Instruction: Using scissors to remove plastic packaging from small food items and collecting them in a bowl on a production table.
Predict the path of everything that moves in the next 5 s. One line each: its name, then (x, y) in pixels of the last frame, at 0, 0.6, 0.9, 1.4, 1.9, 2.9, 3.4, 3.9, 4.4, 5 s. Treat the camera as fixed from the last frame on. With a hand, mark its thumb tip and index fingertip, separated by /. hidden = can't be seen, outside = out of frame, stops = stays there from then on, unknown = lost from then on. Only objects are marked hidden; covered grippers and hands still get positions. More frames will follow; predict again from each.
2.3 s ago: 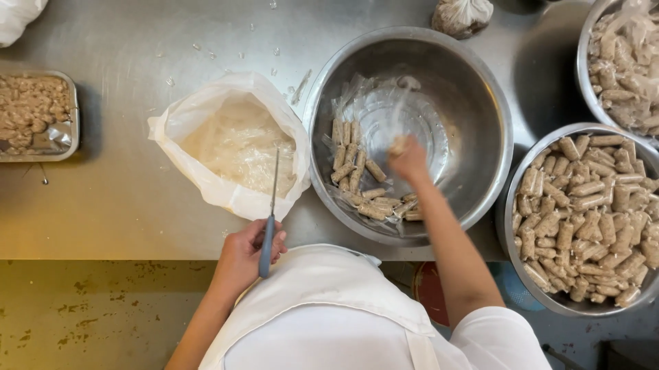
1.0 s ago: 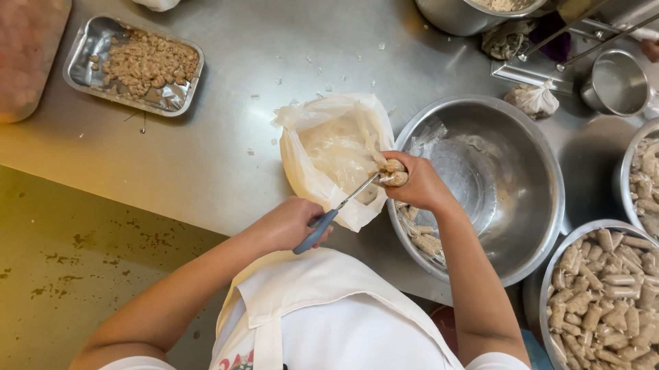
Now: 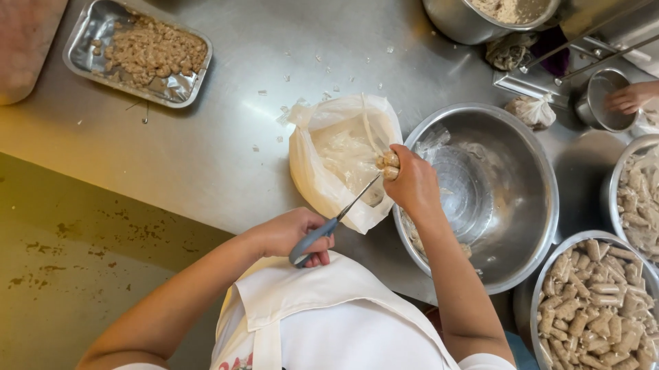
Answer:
scissors with blue-gray handles: (337, 220) (327, 210) (338, 208) (365, 229) (363, 218) (359, 214) (346, 214) (325, 212) (345, 196) (427, 220)
bunch of small wrapped sausages: (389, 164) (375, 181) (386, 169) (425, 140) (424, 146) (410, 159) (398, 164) (390, 170) (587, 310) hidden
left hand: (332, 246)/(328, 249) (326, 234)/(322, 237) (335, 236)/(333, 235) (365, 251)/(362, 261) (366, 240)/(363, 251) (363, 238)/(362, 248) (350, 235)/(351, 244) (330, 223)/(331, 236) (346, 211)/(346, 220) (433, 235)/(421, 241)
right hand: (390, 180)/(390, 150) (381, 196)/(378, 173) (383, 188)/(377, 160) (427, 132)/(421, 128) (427, 137)/(421, 133) (412, 146)/(408, 145) (393, 154)/(396, 151) (378, 161)/(381, 161) (586, 299)/(601, 306) outside

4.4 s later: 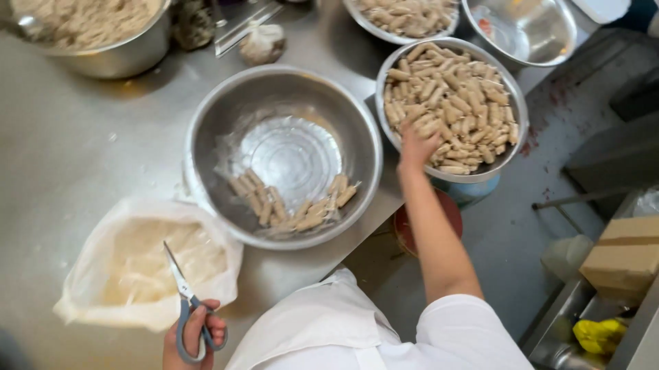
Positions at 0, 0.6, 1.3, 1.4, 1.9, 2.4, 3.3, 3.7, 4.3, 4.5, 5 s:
scissors with blue-gray handles: (187, 296) (261, 227) (260, 234) (252, 242) (244, 249) (244, 256) (237, 262) (244, 259) (217, 301) (199, 317) (183, 329)
bunch of small wrapped sausages: hidden hidden hidden hidden (298, 217) (278, 209) (285, 144) (263, 209) (227, 200) (204, 224) (195, 247)
left hand: (201, 304)/(217, 303) (276, 230)/(282, 238) (279, 241)/(284, 241) (271, 247)/(277, 247) (265, 252)/(269, 252) (265, 257)/(265, 258) (261, 262)/(261, 263) (266, 261)/(261, 259) (237, 322)/(226, 320) (219, 340)/(207, 345) (197, 354)/(189, 361)
right hand: (415, 121)/(427, 113) (478, 73)/(488, 67) (348, 193)/(342, 189) (347, 191)/(336, 187) (315, 225)/(299, 218) (282, 213)/(276, 212) (279, 156)/(277, 148) (272, 210)/(254, 207) (225, 222)/(220, 203) (213, 252)/(196, 230) (213, 269)/(189, 250)

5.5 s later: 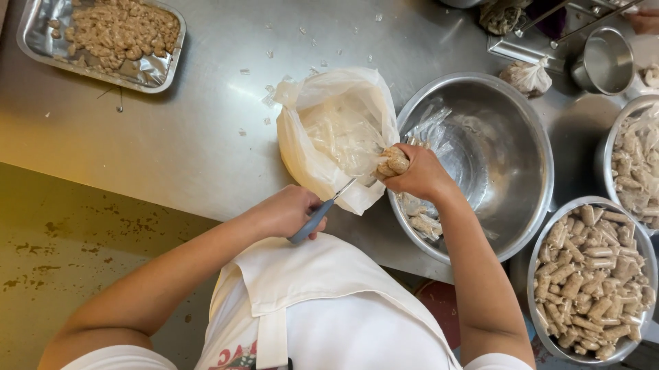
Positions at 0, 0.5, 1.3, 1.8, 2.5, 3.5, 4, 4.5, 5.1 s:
scissors with blue-gray handles: (332, 201) (331, 191) (332, 192) (325, 197) (368, 201) (355, 190) (354, 193) (348, 193) (340, 196)
bunch of small wrapped sausages: (392, 162) (393, 161) (384, 157) (378, 163) (432, 112) (421, 124) (413, 127) (414, 130) (406, 138)
left hand: (327, 227)/(318, 227) (327, 219)/(320, 220) (325, 222)/(323, 220) (320, 222)/(318, 218) (373, 226)/(369, 239) (361, 213)/(357, 224) (358, 220)/(355, 228) (354, 210)/(353, 224) (345, 216)/(345, 227)
right hand: (385, 188)/(383, 163) (386, 186)/(384, 161) (384, 181)/(383, 162) (377, 185)/(376, 165) (434, 103)/(427, 94) (424, 111)/(417, 108) (415, 114)/(409, 111) (416, 118)/(410, 116) (406, 127)/(403, 123)

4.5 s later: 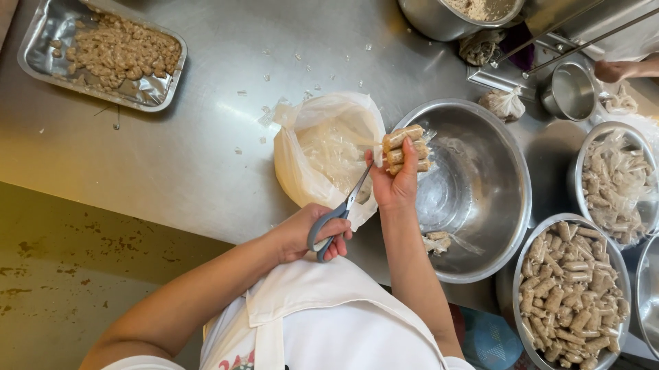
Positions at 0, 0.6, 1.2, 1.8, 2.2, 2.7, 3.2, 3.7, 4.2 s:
scissors with blue-gray handles: (345, 208) (338, 211) (323, 204) (324, 208) (320, 206) (325, 203) (395, 196) (481, 220) (417, 179)
bunch of small wrapped sausages: (406, 149) (397, 156) (381, 157) (384, 166) (388, 173) (406, 180) (591, 282) hidden hidden
left hand: (351, 223)/(350, 237) (343, 229)/(342, 240) (325, 228)/(326, 235) (325, 231)/(326, 237) (323, 225)/(319, 236) (328, 223)/(327, 231) (386, 226)/(392, 190) (456, 224)/(488, 199) (424, 202)/(409, 182)
right hand: (407, 138)/(401, 136) (398, 146)/(395, 142) (382, 147)/(382, 148) (388, 154)/(382, 157) (387, 168)/(390, 166) (413, 174)/(410, 171) (566, 263)/(594, 272) (553, 256)/(597, 260) (401, 190)/(407, 188)

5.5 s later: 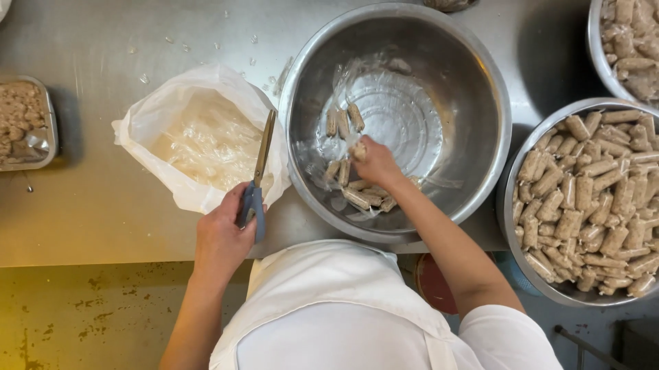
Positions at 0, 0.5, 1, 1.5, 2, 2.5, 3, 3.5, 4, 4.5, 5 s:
scissors with blue-gray handles: (256, 182) (244, 181) (225, 217) (225, 225) (197, 224) (190, 224) (189, 221) (167, 229) (192, 235) (205, 229) (197, 228)
bunch of small wrapped sausages: (358, 150) (398, 114) (359, 109) (294, 151) (261, 164) (253, 164) (245, 178) (245, 181) (263, 110) (258, 127) (262, 132)
left hand: (267, 209)/(248, 187) (258, 209)/(241, 188) (243, 243)/(237, 228) (226, 257)/(217, 249) (196, 257)/(191, 252) (191, 252)/(185, 254) (192, 251)/(194, 247) (166, 258)/(174, 258) (194, 264)/(203, 277) (211, 252)/(216, 267) (203, 255)/(211, 265)
right hand: (348, 166)/(355, 153) (377, 132)/(394, 113) (351, 122)/(365, 104) (286, 184)/(288, 147) (256, 191)/(258, 153) (261, 179)/(256, 155) (261, 190)/(254, 170) (262, 193)/(257, 173) (252, 106)/(257, 89) (245, 125)/(260, 108) (250, 125)/(264, 111)

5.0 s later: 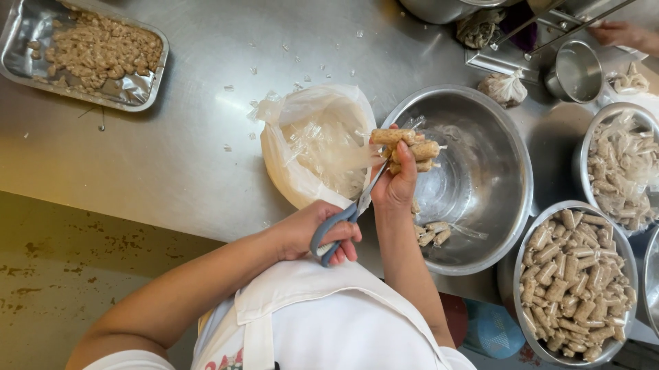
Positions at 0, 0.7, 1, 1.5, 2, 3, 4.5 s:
scissors with blue-gray handles: (355, 208) (352, 211) (350, 213) (354, 207) (337, 211) (381, 204) (408, 221)
bunch of small wrapped sausages: (406, 149) (405, 152) (417, 152) (412, 156) (404, 164) (571, 291) hidden
bunch of small wrapped sausages: hidden hidden hidden hidden hidden (453, 176) (405, 150)
left hand: (358, 232)/(356, 242) (356, 235)/(352, 244) (353, 237)/(351, 247) (360, 230)/(357, 240) (342, 235)/(342, 243) (377, 231)/(380, 235) (421, 241)/(413, 230)
right hand: (400, 141)/(413, 134) (402, 144)/(408, 137) (417, 141)/(423, 136) (412, 145)/(415, 142) (400, 153)/(415, 150) (563, 278)/(585, 304) (399, 158)/(405, 149)

